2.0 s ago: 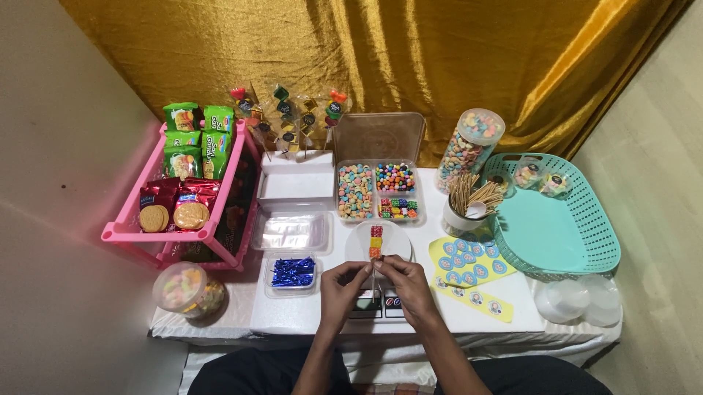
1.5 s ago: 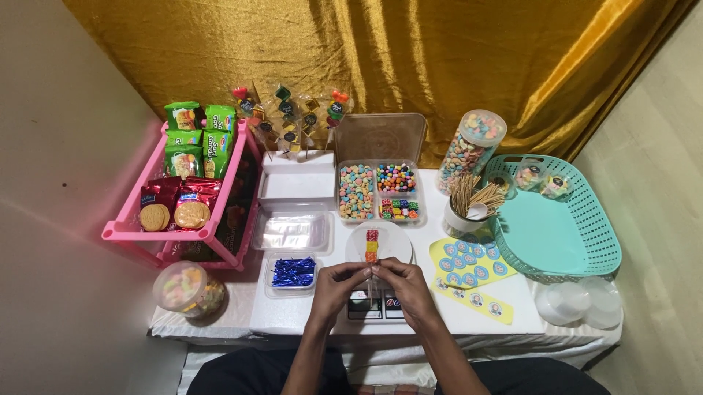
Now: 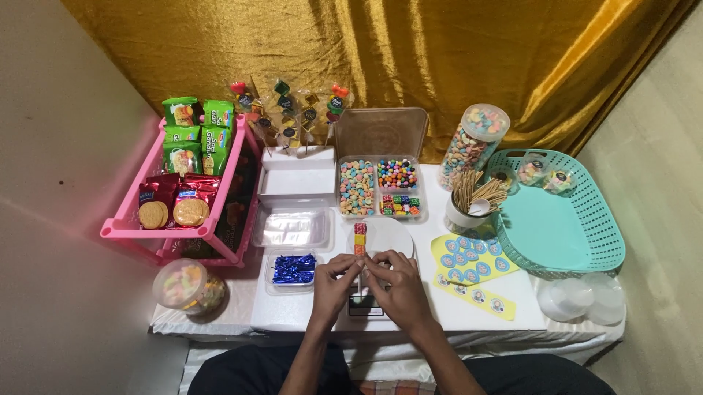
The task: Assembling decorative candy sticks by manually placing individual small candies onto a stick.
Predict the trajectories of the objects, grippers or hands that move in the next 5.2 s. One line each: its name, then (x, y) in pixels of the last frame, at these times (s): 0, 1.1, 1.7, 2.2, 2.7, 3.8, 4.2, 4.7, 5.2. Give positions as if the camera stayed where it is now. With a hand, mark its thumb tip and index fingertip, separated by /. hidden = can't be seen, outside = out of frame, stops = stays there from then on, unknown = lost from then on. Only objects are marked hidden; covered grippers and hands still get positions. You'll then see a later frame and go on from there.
dice candy skewer in clear wrapper: (360, 241) (350, 237) (360, 238) (365, 240) (360, 247) (367, 244) (381, 259) (390, 270) (398, 278)
left hand: (364, 265)/(367, 257) (356, 258)/(360, 254) (363, 263)/(366, 256) (364, 261)/(368, 254) (368, 272)/(370, 268) (372, 264)/(371, 256) (385, 282)/(389, 277) (390, 292)/(395, 290) (395, 301)/(398, 295)
right hand: (369, 277)/(360, 263) (363, 274)/(361, 268) (366, 272)/(366, 261) (368, 268)/(368, 258) (369, 275)/(366, 266) (379, 264)/(371, 264) (394, 251)/(388, 246) (400, 251)/(392, 247) (394, 259)/(389, 253)

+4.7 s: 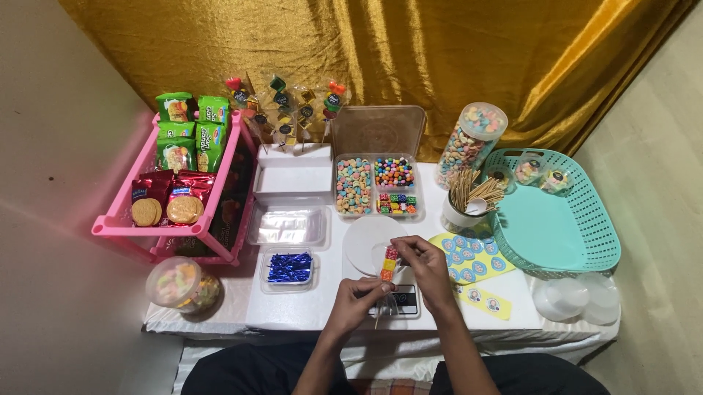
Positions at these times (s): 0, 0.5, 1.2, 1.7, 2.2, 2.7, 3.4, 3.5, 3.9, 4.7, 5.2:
dice candy skewer in clear wrapper: (389, 267) (397, 274) (386, 261) (384, 258) (357, 238) (353, 236) (352, 234) (354, 234) (361, 237) (355, 237) (354, 236)
left hand: (389, 289)/(394, 287) (394, 298)/(397, 292) (385, 283)/(390, 281) (383, 281)/(386, 276) (368, 258)/(370, 251) (363, 257)/(368, 251) (362, 253)/(368, 247) (364, 254)/(369, 247) (374, 252)/(379, 264) (366, 257)/(371, 253) (367, 256)/(371, 262)
right hand: (398, 248)/(391, 243) (393, 255)/(387, 250) (396, 250)/(389, 249) (394, 250)/(390, 245) (366, 260)/(370, 253) (363, 272)/(363, 269) (362, 277)/(362, 266) (379, 260)/(372, 265) (364, 269)/(371, 265) (368, 271)/(368, 264) (363, 266)/(364, 263)

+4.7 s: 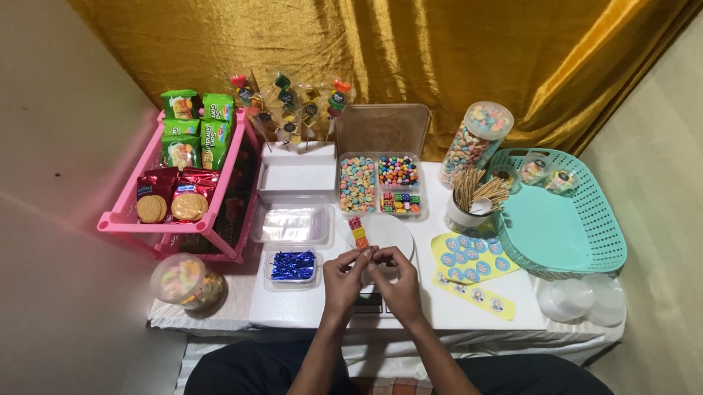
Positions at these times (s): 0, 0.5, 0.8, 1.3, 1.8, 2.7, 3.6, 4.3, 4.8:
dice candy skewer in clear wrapper: (359, 235) (359, 233) (358, 234) (361, 242) (359, 243) (367, 248) (364, 244) (341, 230) (332, 224)
left hand: (370, 255)/(375, 251) (371, 254)/(374, 259) (370, 254)/(375, 255) (371, 263)/(372, 264) (356, 254)/(351, 238) (370, 248)/(365, 248) (373, 264)/(371, 258) (352, 248)/(328, 222) (342, 241)/(322, 218)
right hand: (371, 269)/(372, 261) (366, 264)/(368, 260) (365, 265)/(366, 260) (370, 272)/(372, 264) (373, 272)/(373, 265) (375, 271)/(377, 271) (372, 268)/(381, 264) (395, 255)/(369, 260) (372, 273)/(364, 263)

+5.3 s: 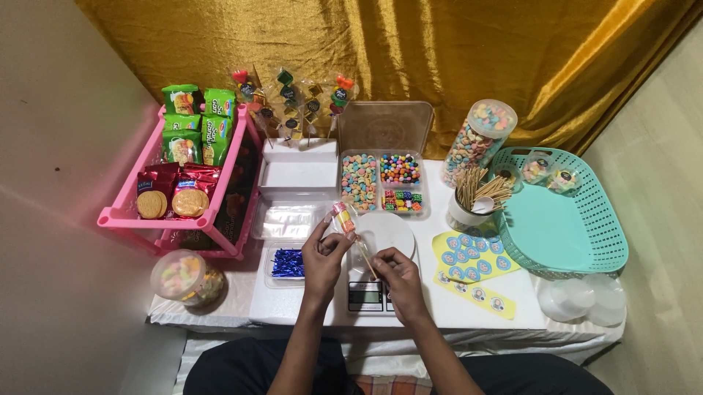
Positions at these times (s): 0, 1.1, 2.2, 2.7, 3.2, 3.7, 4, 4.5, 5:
dice candy skewer in clear wrapper: (345, 219) (371, 233) (376, 241) (378, 244) (393, 237) (398, 237) (400, 236) (394, 232) (377, 232)
left hand: (353, 236)/(333, 212) (377, 255)/(362, 220) (379, 261)/(365, 229) (380, 265)/(347, 227) (377, 271)/(378, 258) (388, 288)/(387, 294) (388, 287)/(386, 292) (374, 267)/(373, 253) (387, 235)/(379, 237)
right hand: (376, 261)/(374, 261) (406, 248)/(384, 246) (378, 268)/(382, 261) (379, 269)/(385, 262) (387, 259)/(386, 259) (389, 258)/(392, 262) (391, 256)/(395, 261) (386, 254)/(392, 258) (379, 259)/(385, 257)

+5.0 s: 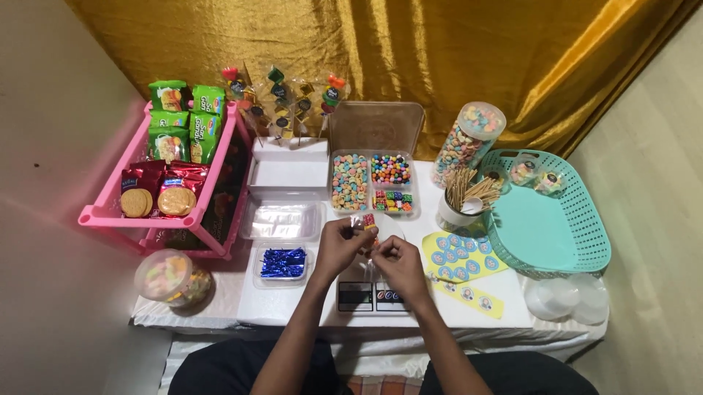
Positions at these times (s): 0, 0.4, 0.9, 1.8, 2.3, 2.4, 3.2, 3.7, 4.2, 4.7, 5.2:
left hand: (379, 234)/(370, 236) (375, 233)/(367, 238) (370, 232)/(363, 238) (372, 240)/(364, 244) (371, 241)/(364, 246) (369, 241)/(366, 248) (367, 237)/(360, 242) (373, 242)/(365, 247) (373, 244)/(366, 250) (371, 244)/(363, 238) (379, 296)/(377, 266)
right hand: (371, 258)/(376, 256) (375, 256)/(374, 256) (370, 257)/(366, 256) (368, 266)/(371, 258) (370, 268)/(375, 266) (371, 273)/(374, 265) (372, 261)/(372, 268) (366, 268)/(370, 256) (369, 267)/(373, 262) (369, 268)/(374, 268) (375, 261)/(378, 266)

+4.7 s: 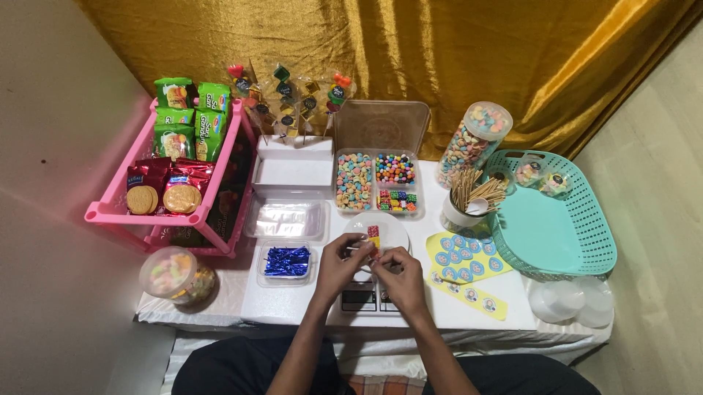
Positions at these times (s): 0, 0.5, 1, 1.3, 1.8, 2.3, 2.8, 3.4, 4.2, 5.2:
dice candy skewer in clear wrapper: (375, 242) (380, 241) (376, 243) (374, 244) (374, 245) (358, 256) (364, 253) (367, 248) (380, 240) (378, 242)
left hand: (375, 245)/(367, 239) (382, 297)/(380, 267) (369, 282)/(367, 277) (363, 282)/(361, 282) (358, 276)/(350, 250) (366, 235)/(359, 236) (374, 237)/(371, 238) (369, 246)/(369, 240) (370, 298)/(370, 278) (368, 273)/(372, 272)
right hand: (372, 269)/(377, 269) (379, 262)/(382, 267) (373, 264)/(377, 272) (369, 267)/(375, 272) (370, 268)/(375, 274) (359, 278)/(365, 279) (362, 273)/(366, 281) (365, 269)/(370, 279) (377, 261)/(380, 271) (375, 263)/(380, 271)

